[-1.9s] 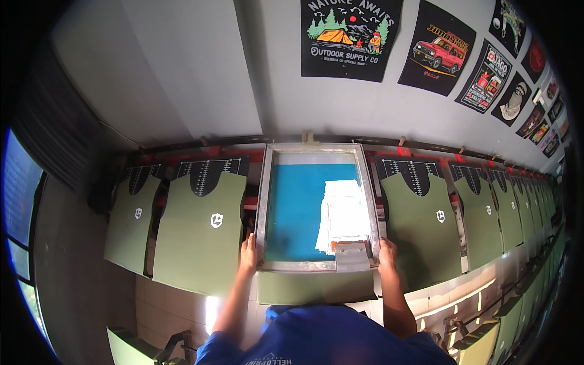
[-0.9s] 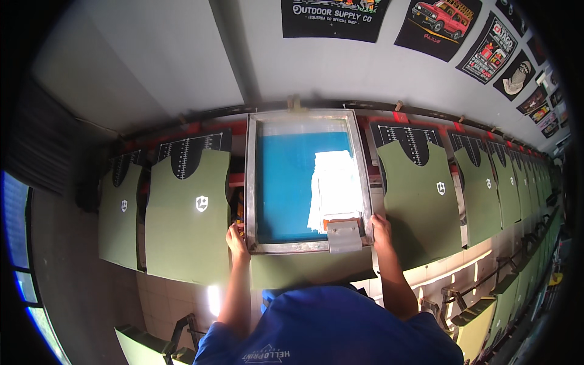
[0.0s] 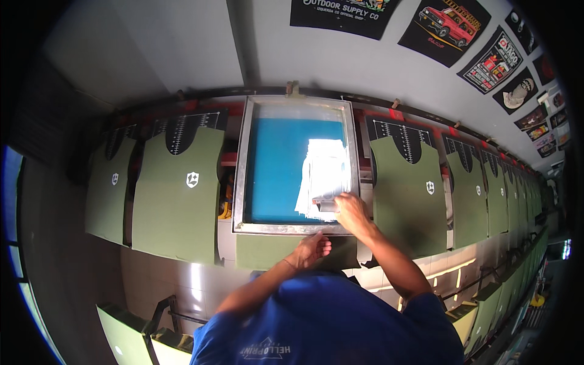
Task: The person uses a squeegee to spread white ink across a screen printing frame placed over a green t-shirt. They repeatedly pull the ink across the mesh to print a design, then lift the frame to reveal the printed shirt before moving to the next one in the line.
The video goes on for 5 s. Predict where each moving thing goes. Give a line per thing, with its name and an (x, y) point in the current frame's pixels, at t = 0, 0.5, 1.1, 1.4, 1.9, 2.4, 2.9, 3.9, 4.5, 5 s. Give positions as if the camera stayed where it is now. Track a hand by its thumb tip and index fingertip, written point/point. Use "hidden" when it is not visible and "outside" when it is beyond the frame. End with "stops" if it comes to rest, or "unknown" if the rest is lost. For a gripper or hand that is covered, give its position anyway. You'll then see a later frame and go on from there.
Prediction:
metal screen printing frame with blue mesh: (297, 163) (298, 166) (300, 163) (300, 163) (300, 163) (300, 163) (300, 163) (365, 175) (406, 173) (404, 170)
small metal-handled squeegee: (330, 203) (327, 146) (327, 218) (327, 159) (326, 218) (326, 181) (325, 223) (392, 234) (425, 219) (422, 218)
left hand: (322, 233)/(328, 241) (318, 233)/(325, 242) (319, 234)/(310, 226) (326, 170)/(328, 165) (320, 229)/(325, 217) (322, 193)/(327, 183) (285, 215)/(276, 201) (299, 216)/(302, 221) (358, 204)/(352, 207) (350, 204)/(346, 205)
right hand: (340, 210)/(339, 204) (337, 148)/(336, 144) (336, 224)/(332, 215) (339, 170)/(336, 169) (335, 224)/(332, 218) (337, 191)/(332, 183) (339, 227)/(344, 211) (417, 219)/(413, 225) (443, 208)/(441, 212) (441, 204)/(437, 205)

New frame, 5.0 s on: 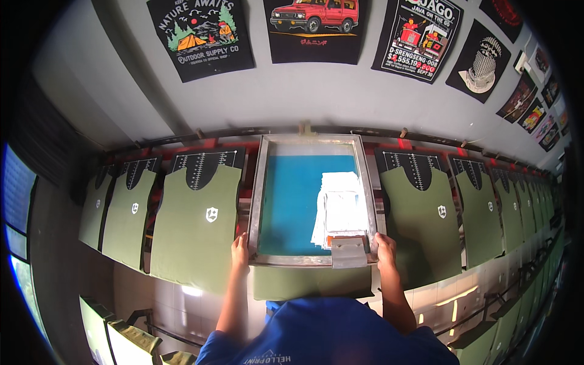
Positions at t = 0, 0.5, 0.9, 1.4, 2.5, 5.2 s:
metal screen printing frame with blue mesh: (312, 198) (312, 200) (312, 199) (313, 200) (313, 200) (295, 200)
small metal-handled squeegee: (348, 252) (345, 257) (344, 255) (346, 253) (341, 250) (329, 254)
left hand: (243, 234)/(248, 235) (239, 239)/(247, 240) (245, 239)/(246, 240) (334, 274)/(337, 280) (336, 262)/(328, 251) (241, 237)/(235, 237)
right hand: (376, 233)/(374, 235) (373, 238)/(371, 239) (372, 237)/(371, 237) (350, 263)/(349, 251) (349, 254)/(347, 247) (356, 234)/(355, 232)

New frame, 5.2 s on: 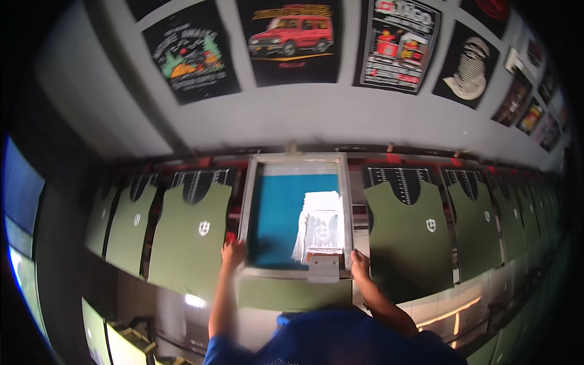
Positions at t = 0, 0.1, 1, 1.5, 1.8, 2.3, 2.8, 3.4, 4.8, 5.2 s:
metal screen printing frame with blue mesh: (296, 214) (314, 211) (416, 221) (417, 217) (414, 217) (414, 217) (421, 218) (412, 217) (423, 217) (423, 217)
small metal-handled squeegee: (323, 267) (333, 268) (437, 269) (436, 261) (434, 265) (430, 266) (437, 262) (438, 227) (436, 262) (434, 219)
left hand: (242, 243)/(237, 242) (257, 238)/(255, 241) (365, 246)/(361, 249) (369, 244)/(362, 246) (357, 249)/(354, 249) (354, 250)/(358, 251) (401, 259)/(400, 257) (428, 272)/(431, 279) (435, 269)/(438, 259) (434, 227)/(437, 220)
right hand: (352, 250)/(352, 248) (361, 254)/(360, 253) (455, 255)/(453, 255) (454, 245)/(451, 247) (452, 247)/(449, 248) (447, 250)/(444, 251) (443, 260)/(449, 248) (446, 232)/(445, 228) (444, 264)/(441, 259) (442, 224)/(439, 221)

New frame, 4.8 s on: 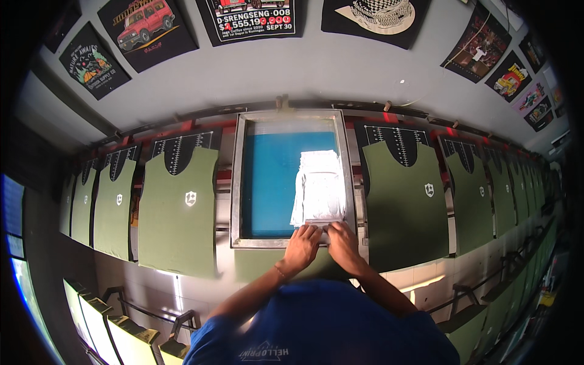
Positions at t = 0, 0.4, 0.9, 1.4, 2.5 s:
small metal-handled squeegee: (322, 231) (320, 176) (323, 223) (323, 196) (317, 232)
left hand: (316, 240)/(320, 227) (315, 187)/(319, 179) (317, 237)/(322, 224) (317, 206)/(322, 197) (230, 215)/(229, 214)
right hand: (333, 234)/(328, 228) (332, 183)/(327, 179) (333, 231)/(329, 225) (334, 201)/(330, 197) (353, 214)/(349, 214)

